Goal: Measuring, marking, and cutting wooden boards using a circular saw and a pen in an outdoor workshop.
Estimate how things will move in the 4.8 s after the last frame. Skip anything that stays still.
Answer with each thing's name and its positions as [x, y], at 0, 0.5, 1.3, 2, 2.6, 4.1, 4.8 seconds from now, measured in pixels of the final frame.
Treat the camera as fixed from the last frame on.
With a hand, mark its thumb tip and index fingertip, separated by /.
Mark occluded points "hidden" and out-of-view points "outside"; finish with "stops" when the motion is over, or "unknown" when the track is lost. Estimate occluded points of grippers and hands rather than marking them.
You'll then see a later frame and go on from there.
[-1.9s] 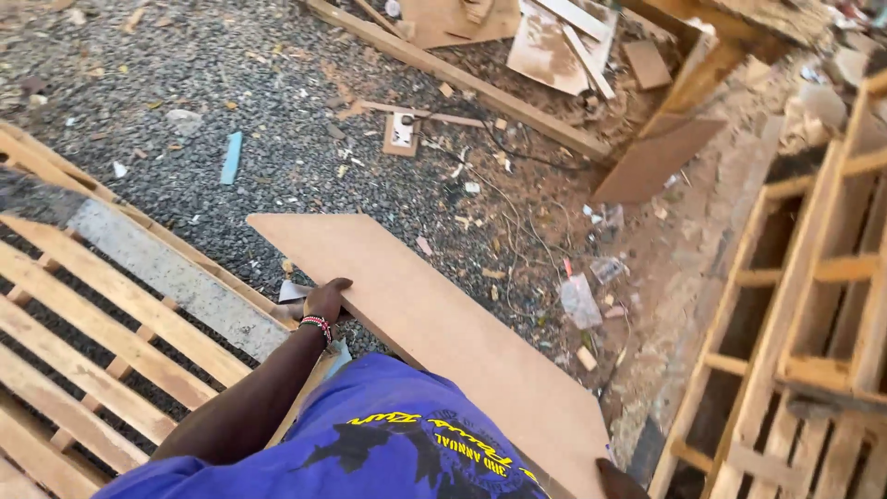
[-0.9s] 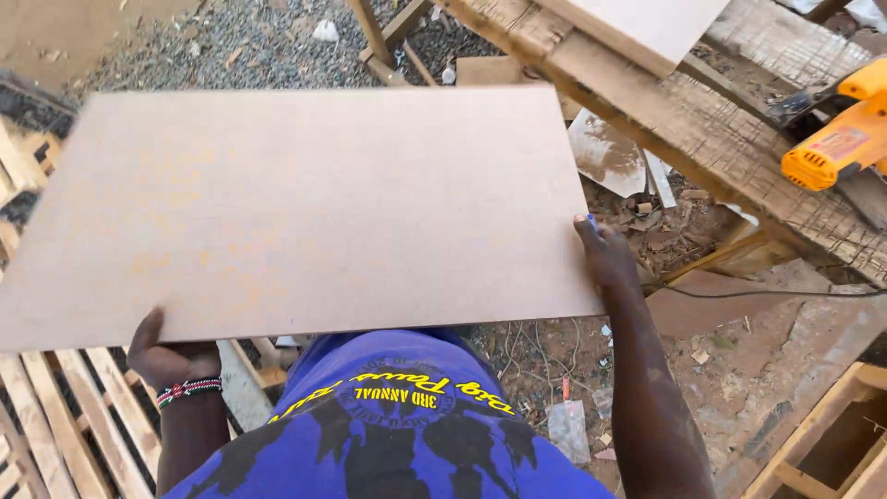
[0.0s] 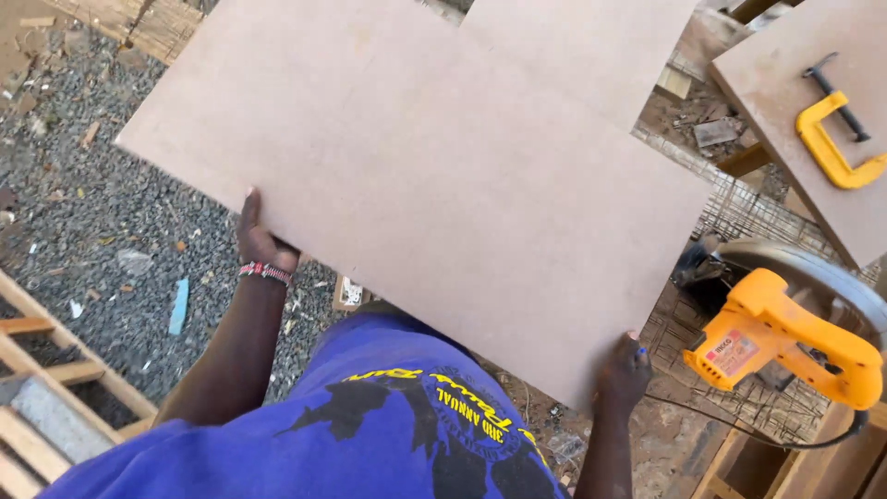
large rectangular MDF board: [416, 187] [472, 158] [480, 177] [459, 165] [468, 159] [497, 164] [514, 183]
yellow C-clamp: hidden hidden hidden [220, 102] [159, 161] outside outside
blue and white pen: [640, 353] [634, 347] [656, 356] [641, 358] [631, 357] outside outside
left hand: [256, 189]/[271, 182] [318, 181]/[300, 188] [299, 140]/[242, 128] [259, 134]/[248, 116] [118, 133]/[125, 171] [502, 297]/[458, 286] [529, 315]/[494, 303]
right hand: [635, 333]/[618, 352] [635, 327]/[612, 345] [651, 328]/[639, 358] [638, 332]/[626, 345] [636, 338]/[617, 353] outside outside

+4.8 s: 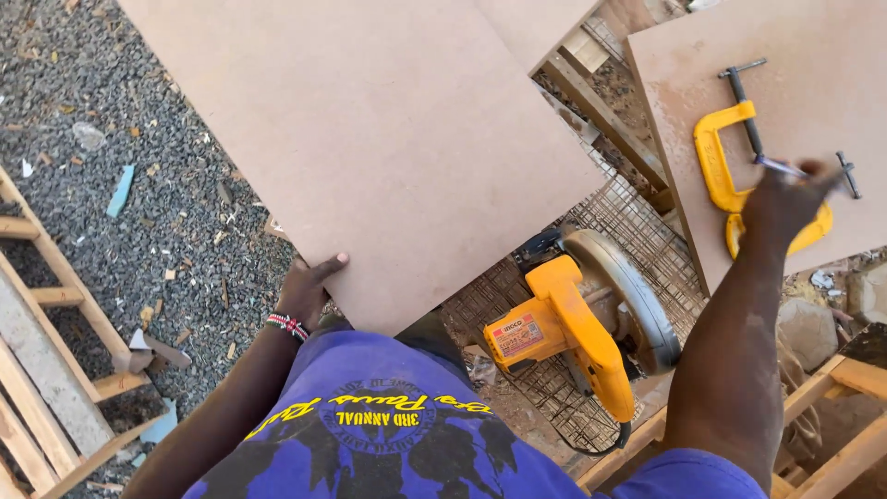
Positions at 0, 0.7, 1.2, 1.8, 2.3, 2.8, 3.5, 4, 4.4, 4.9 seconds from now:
large rectangular MDF board: [367, 118] [368, 119] [308, 131] [158, 162] [104, 160] [8, 140] [117, 114] [84, 139] [82, 163] [86, 148]
small MDF board: [538, 25] [538, 25] [538, 25] [538, 25] [475, 79] [483, 32] [405, 82] [271, 104] [205, 88] [248, 71]
small MDF board: hidden hidden hidden [379, 184] [379, 184] [379, 184] [379, 184] [379, 184] [379, 184] [445, 42]
yellow C-clamp: [790, 238] [754, 241] stops
blue and white pen: [780, 166] [549, 138] [503, 183] [291, 266] [415, 179] [443, 171] [393, 290] [350, 275] [328, 165] [487, 162]
left hand: [345, 256]/[330, 240] [344, 249]/[351, 240] [205, 229]/[222, 220] [132, 293]/[160, 272] [51, 294]/[73, 278] outside [22, 258]/[43, 254] [38, 258]/[58, 270] [41, 260]/[64, 273] [4, 263]/[35, 299]
right hand: [785, 167]/[804, 165] [515, 146]/[561, 147] [482, 180]/[512, 179] [273, 255]/[284, 244] [390, 172]/[411, 180] [415, 157]/[434, 165] [351, 245]/[372, 256] [306, 250]/[318, 227] [308, 158]/[332, 155] [462, 142]/[485, 162]

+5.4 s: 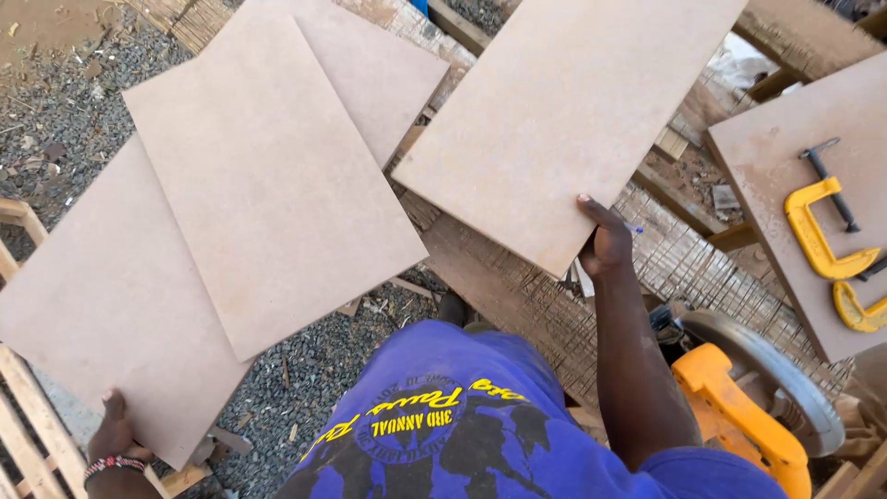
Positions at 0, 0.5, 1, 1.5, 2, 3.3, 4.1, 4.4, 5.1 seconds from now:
large rectangular MDF board: [187, 249] [246, 264] [262, 264] [270, 254] [270, 243] [363, 292] [390, 271] [405, 270] [414, 290]
small MDF board: [273, 187] [273, 187] [273, 187] [273, 187] [333, 154] [447, 261] [510, 212] [507, 194] [516, 218]
small MDF board: [568, 118] [635, 12] outside outside outside stops
blue and white pen: [631, 227] [747, 110] outside outside [424, 116] [580, 291] [618, 236] [661, 147] [612, 248]
left hand: [108, 370]/[137, 421] [230, 398]/[265, 421] [250, 389]/[287, 434] [247, 378]/[282, 420] [256, 374]/[282, 412] [243, 403]/[262, 419] [312, 392]/[306, 409] [305, 397]/[278, 414] [504, 365]/[427, 307]
right hand: [580, 199]/[576, 188] [682, 60]/[683, 55] outside outside [411, 114]/[431, 125] [541, 284]/[563, 289] [606, 243]/[619, 239] [681, 151]/[676, 145] [602, 252]/[629, 237]

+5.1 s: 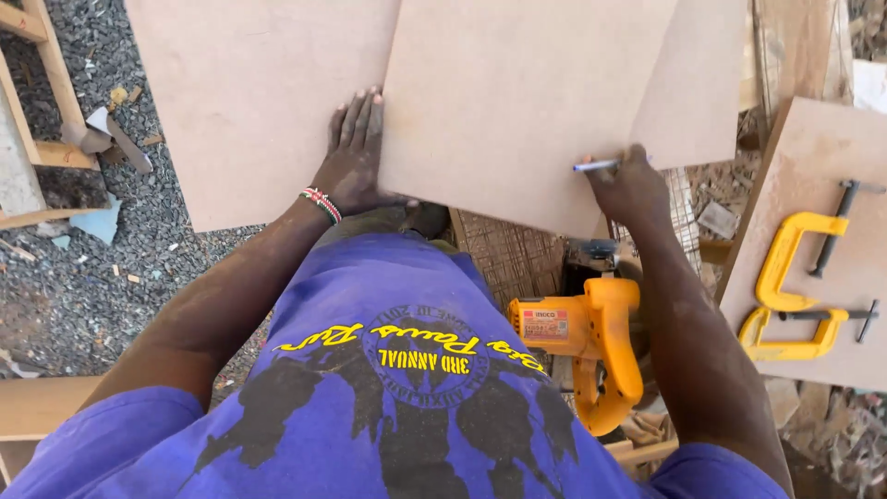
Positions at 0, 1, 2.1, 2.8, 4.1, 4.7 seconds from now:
large rectangular MDF board: [374, 76] [388, 35] stops
small MDF board: [527, 90] [607, 22] outside outside outside outside
blue and white pen: [596, 165] [687, 39] [684, 61] stops
left hand: [421, 209]/[377, 100] [486, 134]/[487, 15] [479, 137]/[485, 15] [480, 138]/[485, 18] [481, 139]/[487, 20] [469, 119]/[487, 64]
right hand: [584, 161]/[619, 165] [682, 21]/[720, 28] [671, 50]/[703, 53] [671, 53]/[704, 51] [685, 66]/[703, 58] [682, 65]/[703, 54]

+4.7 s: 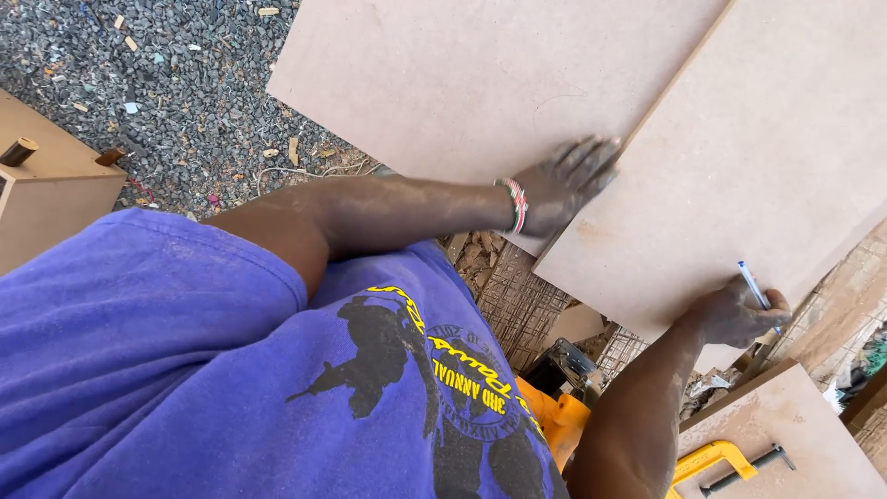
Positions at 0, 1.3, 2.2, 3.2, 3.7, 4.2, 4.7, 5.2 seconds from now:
small MDF board: [735, 159] [724, 189] [731, 181] [754, 331] stops
yellow C-clamp: [700, 462] [700, 462] [700, 462] [711, 466] [737, 492] [719, 444] [663, 433] [657, 399]
blue and white pen: [754, 284] [752, 279] [750, 280] [678, 465] [744, 473] [682, 419] [648, 397] [633, 380]
left hand: [567, 192]/[622, 166] [553, 232]/[633, 152] [550, 233]/[631, 155] [540, 199]/[582, 157] [601, 193]/[619, 176] [694, 351]/[776, 339] [682, 376]/[713, 380] [700, 358]/[716, 357]
right hand: [748, 287]/[768, 291] [742, 276]/[765, 286] [741, 278]/[762, 289] [686, 455]/[698, 478] [735, 457]/[747, 476] [657, 388]/[683, 395] [628, 380]/[630, 379] [633, 359]/[624, 356]

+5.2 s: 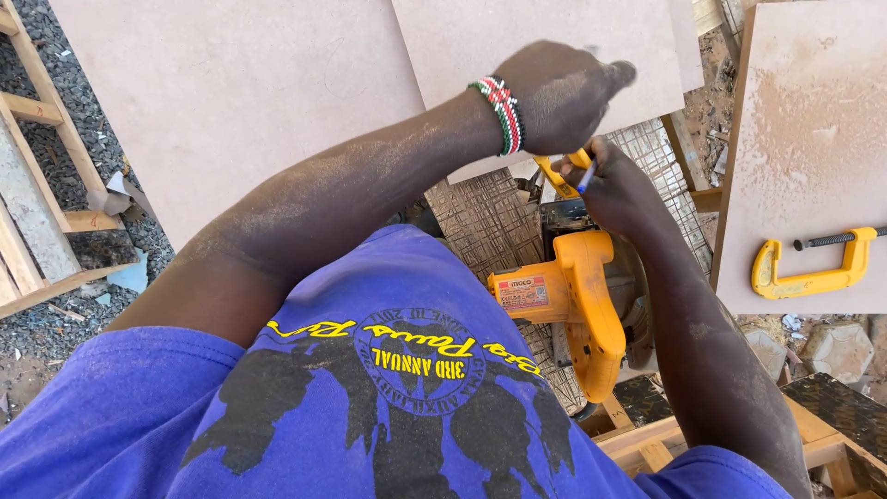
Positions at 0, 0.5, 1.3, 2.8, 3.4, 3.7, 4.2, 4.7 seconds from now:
yellow C-clamp: [561, 169] [570, 138] [557, 160] [597, 166] [573, 165] [580, 106] [560, 110] [561, 112]
blue and white pen: [586, 177] [579, 157] [571, 162] [582, 191] [582, 191] [580, 203] [589, 190] [589, 210]
left hand: [599, 102]/[615, 87] [607, 69]/[591, 32] [588, 125]/[638, 71] [630, 155]/[642, 126] [625, 133]/[657, 75] [622, 184]/[623, 136] [581, 160]/[591, 124] [559, 61]/[594, 81]
right hand: [561, 164]/[564, 169] [566, 152]/[570, 146] [551, 144]/[550, 133] [580, 153]/[574, 136] [569, 148]/[566, 144] [586, 149]/[579, 135] [581, 147]/[566, 136] [576, 167]/[575, 167]

